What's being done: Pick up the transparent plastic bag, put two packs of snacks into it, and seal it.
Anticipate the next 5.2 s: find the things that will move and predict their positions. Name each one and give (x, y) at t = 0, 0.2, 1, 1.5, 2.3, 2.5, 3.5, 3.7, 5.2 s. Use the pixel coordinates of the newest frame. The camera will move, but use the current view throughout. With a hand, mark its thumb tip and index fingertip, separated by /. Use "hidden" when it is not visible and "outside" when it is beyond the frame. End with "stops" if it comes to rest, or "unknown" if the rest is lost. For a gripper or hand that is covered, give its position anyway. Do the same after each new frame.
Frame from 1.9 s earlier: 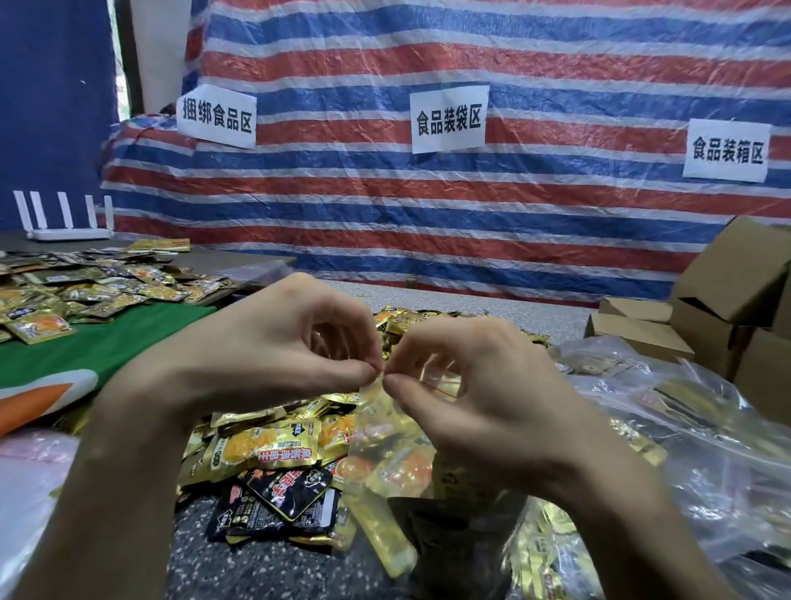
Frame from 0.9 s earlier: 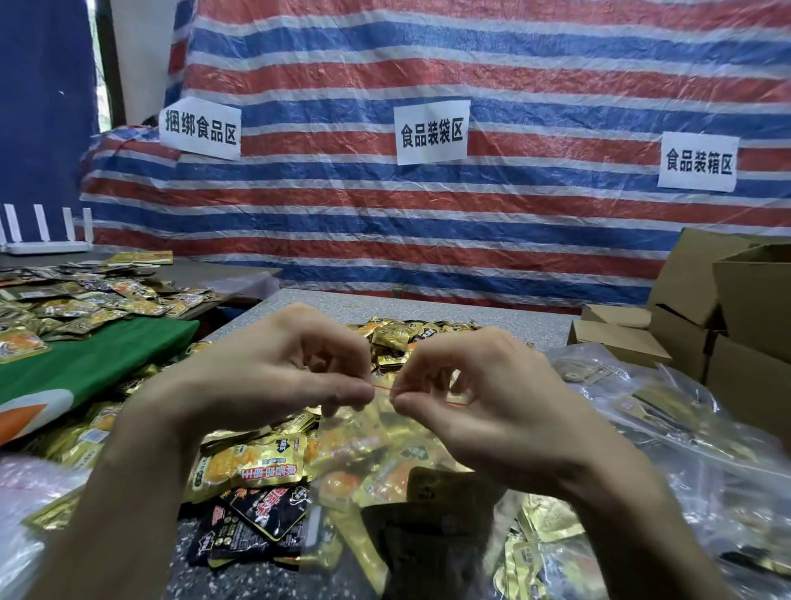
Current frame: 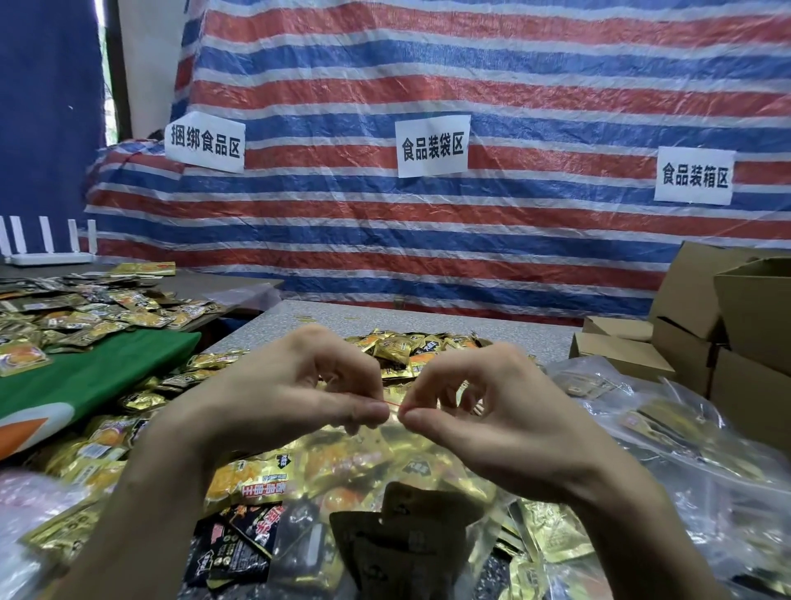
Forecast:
clear zip bag prefilled with snack packs: (389, 513) (383, 513) (338, 503) (341, 502) (336, 506) (332, 505) (335, 511) (373, 506) (415, 511)
left hand: (399, 412)/(378, 431) (403, 425)/(389, 436) (380, 409)/(372, 415) (393, 410)/(373, 418) (398, 426)/(375, 440) (392, 422)/(369, 437) (414, 420)/(403, 436) (392, 421)/(387, 441) (409, 394)/(411, 427)
right hand: (399, 413)/(400, 420) (396, 414)/(392, 417) (392, 418)/(396, 418) (390, 420)/(394, 420) (394, 430)/(396, 428) (408, 426)/(410, 431) (416, 419)/(427, 431) (445, 405)/(453, 419) (467, 535)/(447, 495)

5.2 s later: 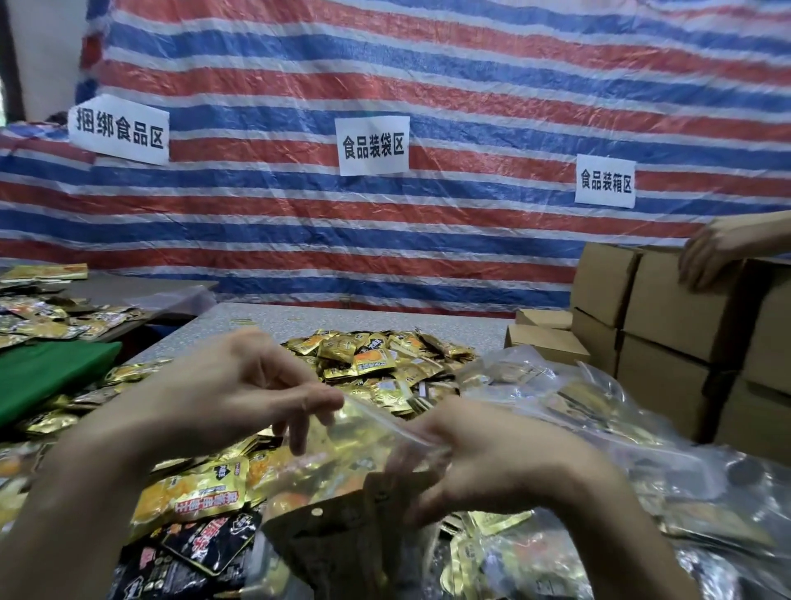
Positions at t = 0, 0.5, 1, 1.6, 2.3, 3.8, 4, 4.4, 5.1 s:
clear zip bag prefilled with snack packs: (352, 501) (448, 421) (516, 386) (555, 385) hidden hidden hidden hidden hidden
clear zip bag with red seal line: hidden hidden hidden hidden hidden (348, 357) (393, 412) (351, 467) (399, 387)
left hand: (344, 389)/(349, 422) (428, 372)/(411, 288) (480, 398)/(464, 360) (407, 320)/(388, 373) (255, 471)/(241, 479) (338, 330)/(353, 327) (344, 363)/(366, 351) (322, 376)/(338, 358) (362, 352)/(367, 387)
right hand: (406, 518)/(388, 483) (467, 382)/(454, 371) (540, 369)/(530, 363) (374, 332)/(361, 341) (399, 417)/(361, 416) (417, 303)/(399, 272) (404, 345)/(390, 306) (396, 416)/(396, 426) (429, 374)/(433, 329)

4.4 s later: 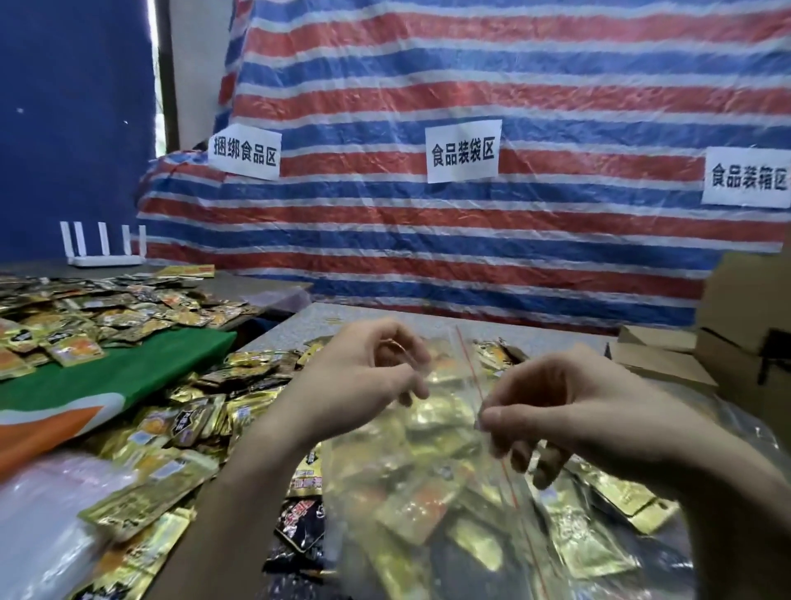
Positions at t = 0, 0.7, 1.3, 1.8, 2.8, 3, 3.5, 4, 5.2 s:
clear zip bag with red seal line: (433, 476) (487, 400) (434, 409) (464, 459) (435, 493) (442, 476) (493, 505) (425, 510) (478, 514)
bundle of gold snack packs: (366, 477) (366, 477) (366, 477) (390, 442) (397, 305) (419, 329) (478, 531) (409, 558) (488, 561)
left hand: (408, 381)/(424, 364) (448, 361)/(452, 397) (393, 340)/(401, 359) (396, 462)/(379, 426) (374, 289)/(357, 234) (424, 349)/(395, 239) (484, 389)/(467, 434) (454, 399)/(453, 391) (304, 497)/(319, 434)
right hand: (482, 431)/(482, 442) (521, 391)/(527, 343) (489, 443)/(473, 441) (503, 427)/(495, 442) (470, 444)/(458, 453) (483, 427)/(484, 440) (493, 389)/(489, 401) (500, 439)/(502, 448) (505, 425)/(505, 434)

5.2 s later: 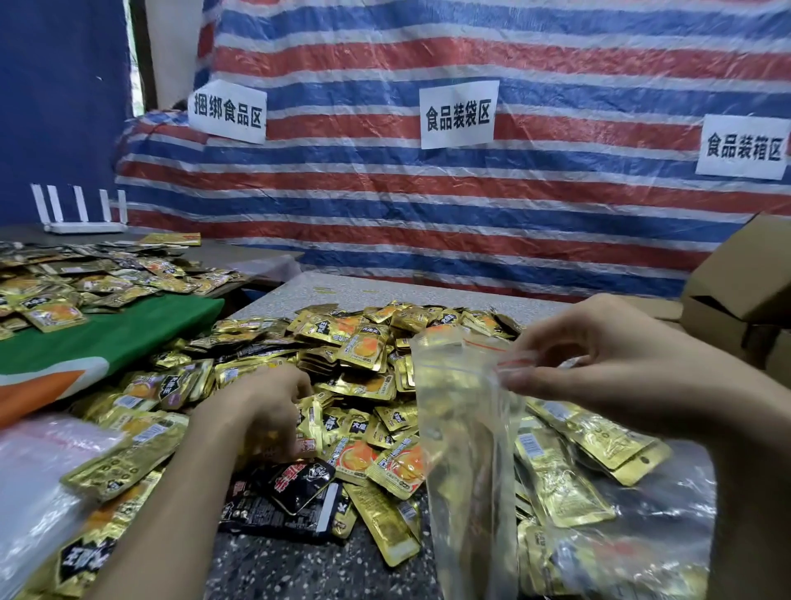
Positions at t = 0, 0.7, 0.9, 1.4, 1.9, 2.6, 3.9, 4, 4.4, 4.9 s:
clear zip bag with red seal line: (467, 464) (458, 464) (447, 474) (438, 476) (454, 482) (431, 478) (442, 489) (451, 493) (453, 487) (448, 486)
bundle of gold snack packs: (477, 501) (478, 521) (457, 518) (454, 514) (470, 507) (474, 509) (463, 540) (465, 543) (464, 534) (460, 536)
bundle of gold and orange snack packs: (297, 435) (322, 268) (352, 273) (378, 302) (430, 500) (403, 508) (405, 499) (407, 502) (407, 489) (404, 489)
left hand: (294, 456)/(310, 397) (293, 177)/(255, 177) (324, 175)/(279, 164) (396, 226)/(343, 204) (505, 352)/(439, 403) (376, 398)/(382, 403) (417, 379)/(409, 387) (414, 381)/(410, 390) (411, 373)/(407, 380) (400, 380)/(395, 380)
right hand: (496, 378)/(496, 387) (481, 394)/(480, 395) (460, 411)/(462, 411) (444, 399)/(450, 385) (456, 378)/(471, 389) (481, 427)/(471, 405) (425, 385)/(413, 317) (402, 387)/(400, 362) (414, 368)/(426, 380) (404, 370)/(417, 384)

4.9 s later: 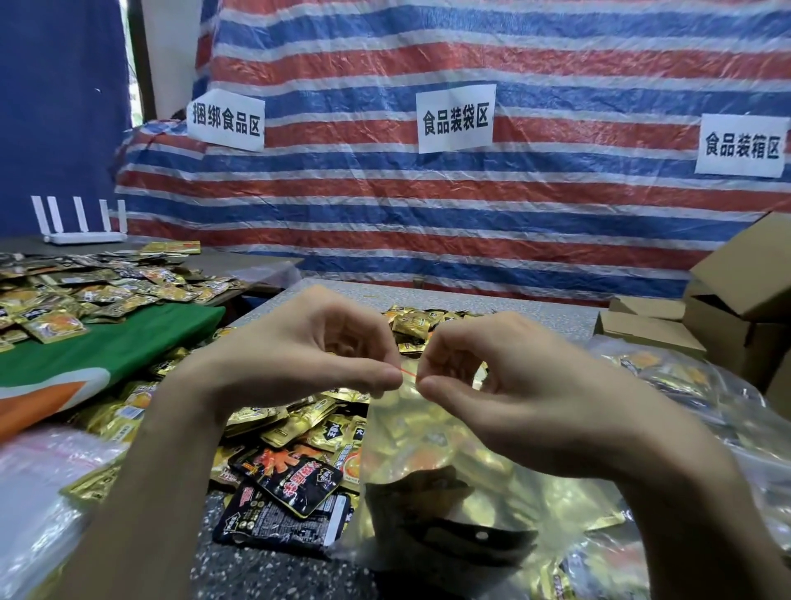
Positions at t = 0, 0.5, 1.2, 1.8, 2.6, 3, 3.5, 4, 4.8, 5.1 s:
clear zip bag with red seal line: (457, 495) (457, 496) (407, 459) (426, 494) (410, 487) (402, 484) (414, 475) (438, 467) (465, 471) (486, 466)
bundle of gold snack packs: (472, 548) (469, 546) (424, 515) (426, 524) (416, 530) (438, 520) (444, 512) (461, 498) (490, 506) (508, 505)
bundle of gold and orange snack packs: (414, 501) (408, 498) (361, 477) (356, 486) (349, 500) (360, 511) (368, 499) (388, 481) (423, 475) (443, 471)
left hand: (405, 387)/(401, 387) (415, 392)/(407, 395) (340, 358)/(332, 372) (488, 416)/(456, 400) (471, 366)/(464, 373) (460, 365)/(463, 370) (456, 366)/(451, 370) (448, 368)/(446, 370) (477, 377)/(467, 374) (448, 373)/(439, 375)
right hand: (409, 377)/(423, 390) (402, 379)/(416, 385) (518, 408)/(519, 409) (463, 378)/(477, 392) (460, 375)/(473, 385) (464, 361)/(474, 374) (467, 356)/(479, 364) (482, 356)/(490, 367) (460, 381)/(466, 384) (488, 373)/(493, 383)

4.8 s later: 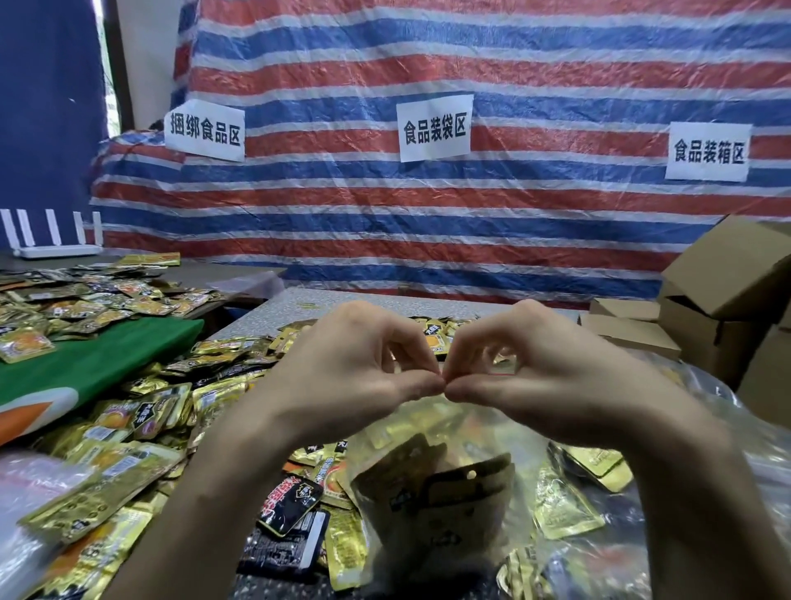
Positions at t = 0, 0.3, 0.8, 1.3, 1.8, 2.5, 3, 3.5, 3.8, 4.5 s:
clear zip bag with red seal line: (439, 482) (460, 476) (458, 480) (469, 486) (478, 508) (478, 502) (487, 509) (460, 516) (488, 439) (581, 374)
bundle of gold snack packs: (463, 517) (482, 515) (475, 520) (462, 535) (477, 558) (488, 562) (494, 568) (473, 575) hidden hidden
bundle of gold and orange snack packs: (395, 489) (417, 483) (411, 485) (412, 486) (424, 507) (417, 520) (426, 528) (423, 518) hidden hidden
left hand: (449, 386)/(440, 383) (420, 383)/(412, 385) (403, 403)/(397, 398) (401, 382)/(399, 388) (414, 399)/(406, 400) (416, 387)/(416, 380) (423, 393)/(421, 386) (488, 404)/(476, 406) (512, 380)/(508, 324) (503, 380)/(503, 327)
right hand: (433, 390)/(438, 393) (461, 381)/(466, 391) (458, 385)/(468, 396) (401, 379)/(401, 357) (400, 393)/(417, 397) (550, 440)/(557, 454) (629, 476)/(634, 501) outside/(476, 422) (495, 429)/(484, 430) (554, 400)/(567, 385)

